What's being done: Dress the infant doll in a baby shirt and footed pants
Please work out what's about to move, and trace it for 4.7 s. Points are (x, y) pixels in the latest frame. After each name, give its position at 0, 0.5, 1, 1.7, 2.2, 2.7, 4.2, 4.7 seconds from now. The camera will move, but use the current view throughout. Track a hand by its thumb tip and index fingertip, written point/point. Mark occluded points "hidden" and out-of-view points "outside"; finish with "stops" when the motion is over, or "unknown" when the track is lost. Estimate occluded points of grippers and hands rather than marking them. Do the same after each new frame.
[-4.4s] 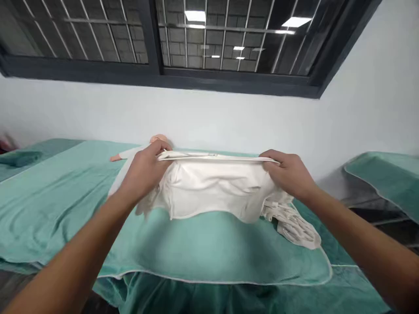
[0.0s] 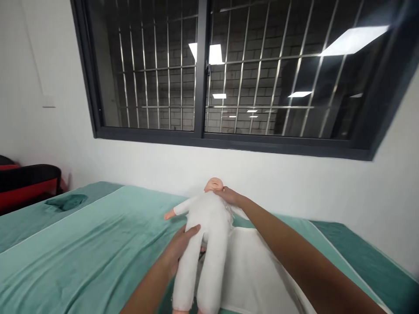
infant doll: (209, 222) (254, 272) (252, 273) (257, 270) (258, 273) (259, 272) (245, 278) (245, 278)
white printed baby shirt: (245, 266) (245, 266) (245, 266) (234, 273) (238, 271) (239, 269) (246, 261) (245, 267)
left hand: (200, 226)/(202, 225) (251, 276)/(246, 268) (244, 271)/(245, 271) (209, 239)/(209, 239) (201, 231)/(202, 237) (214, 236)/(214, 242) (215, 258)/(215, 250) (214, 289)/(219, 290)
right hand: (213, 192)/(214, 191) (252, 222)/(255, 217) (216, 235)/(217, 228) (221, 236)/(221, 231) (220, 240)/(228, 242) (228, 230)/(227, 229) (262, 252)/(258, 239) (261, 252)/(258, 240)

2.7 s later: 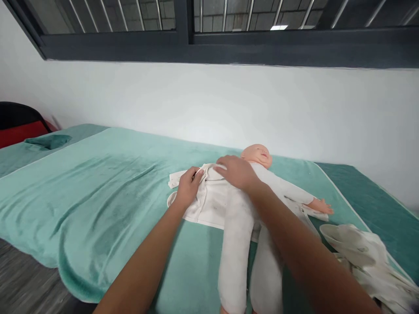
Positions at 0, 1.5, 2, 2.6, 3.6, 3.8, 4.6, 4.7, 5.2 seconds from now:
infant doll: (247, 202) (230, 207) (230, 207) (230, 207) (236, 204) (236, 202) (233, 201) (233, 202) (248, 206)
white printed baby shirt: (226, 199) (235, 193) (233, 198) (228, 195) (251, 202) (251, 202) (268, 205) (274, 207) (266, 201)
left hand: (202, 171)/(203, 176) (200, 190)/(202, 182) (193, 215)/(200, 215) (163, 179)/(165, 164) (263, 177)/(261, 168) (276, 190)/(279, 183) (260, 181)/(263, 181) (258, 182)/(262, 180) (272, 181)/(275, 173)
right hand: (219, 165)/(219, 165) (255, 186)/(253, 175) (255, 185)/(253, 175) (255, 186)/(253, 175) (327, 183)/(319, 180) (326, 182)/(319, 177) (322, 182)/(323, 192) (334, 181)/(330, 192) (281, 197)/(277, 178)

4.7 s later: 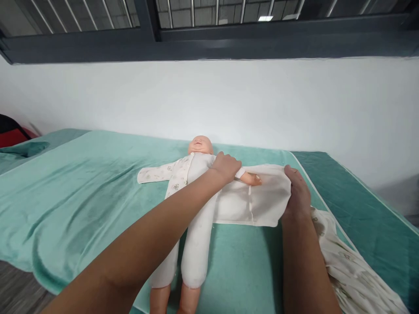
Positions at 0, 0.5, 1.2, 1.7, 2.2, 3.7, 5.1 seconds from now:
infant doll: (196, 192) (200, 194) (206, 193) stops
white printed baby shirt: (223, 192) (219, 188) (200, 182) (200, 182) (191, 186) (206, 174) (211, 175)
left hand: (229, 172)/(233, 171) (238, 170)/(241, 163) (209, 161)/(205, 164) (196, 160)/(195, 161) (172, 174)/(176, 174) (185, 172)/(189, 170) (152, 176)/(158, 165)
right hand: (287, 165)/(286, 176) (234, 183)/(235, 167) (197, 210)/(196, 193) (197, 206)/(198, 213) (213, 185)/(216, 203) (230, 188)/(234, 178) (271, 175)/(282, 176)

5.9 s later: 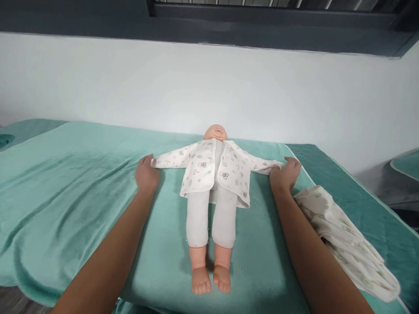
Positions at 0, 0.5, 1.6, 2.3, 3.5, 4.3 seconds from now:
white printed footed pants: (346, 242) (346, 242) (339, 239) (274, 245) (181, 246) (172, 259)
left hand: (151, 168)/(154, 155) (151, 167)/(158, 158) (169, 201)/(179, 193) (200, 244)/(209, 223) (115, 161)/(154, 159) unknown
right hand: (276, 166)/(281, 156) (221, 146)/(227, 148) (323, 224)/(329, 220) (310, 248)/(293, 233) unknown

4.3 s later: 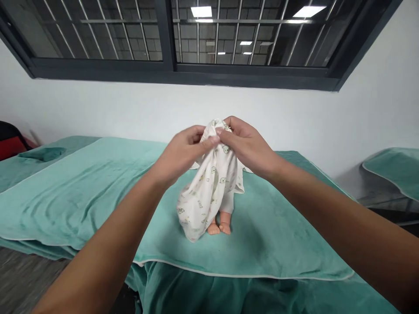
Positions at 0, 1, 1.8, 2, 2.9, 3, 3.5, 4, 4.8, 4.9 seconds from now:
white printed footed pants: (208, 181) (209, 181) (217, 192) (220, 190) (218, 189) (218, 189) (221, 186) (228, 183) (222, 240) (221, 240)
left hand: (218, 137)/(213, 137) (213, 134)/(218, 138) (230, 164)/(230, 157) (225, 159)/(226, 153) (216, 149)/(225, 148) (215, 147)/(226, 148) (220, 161)/(225, 155) (231, 178)/(234, 166) (229, 223)/(227, 224) (230, 223)/(229, 225)
right hand: (213, 130)/(217, 136) (221, 173)/(219, 165) (227, 145)/(221, 145) (230, 146)/(220, 149) (228, 168)/(216, 161) (230, 158)/(219, 154) (233, 171)/(220, 167) (239, 152)/(226, 151) (231, 219)/(226, 218) (233, 219)/(229, 222)

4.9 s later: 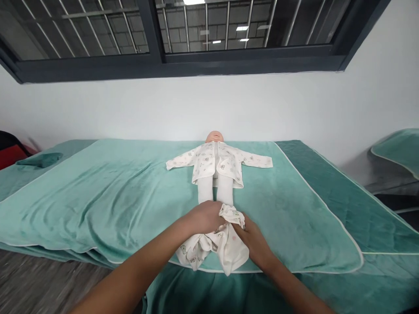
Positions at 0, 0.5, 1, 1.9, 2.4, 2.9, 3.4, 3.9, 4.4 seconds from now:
white printed footed pants: (217, 240) (220, 226) (215, 210) (211, 194) (216, 190) (215, 192) (214, 190) (214, 209) (211, 219)
left hand: (228, 220)/(227, 222) (231, 223)/(237, 205) (218, 188)/(219, 187) (214, 160)/(209, 164) (213, 165)/(212, 164) (219, 180)/(216, 179) (212, 168)/(213, 170) (209, 200)/(204, 198) (200, 219)/(196, 218)
right hand: (231, 216)/(228, 219) (240, 200)/(240, 201) (238, 186)/(239, 186) (213, 174)/(214, 174) (216, 176)/(209, 172) (216, 165)/(212, 166) (215, 175)/(206, 173) (211, 194)/(214, 193) (211, 201)/(221, 198)

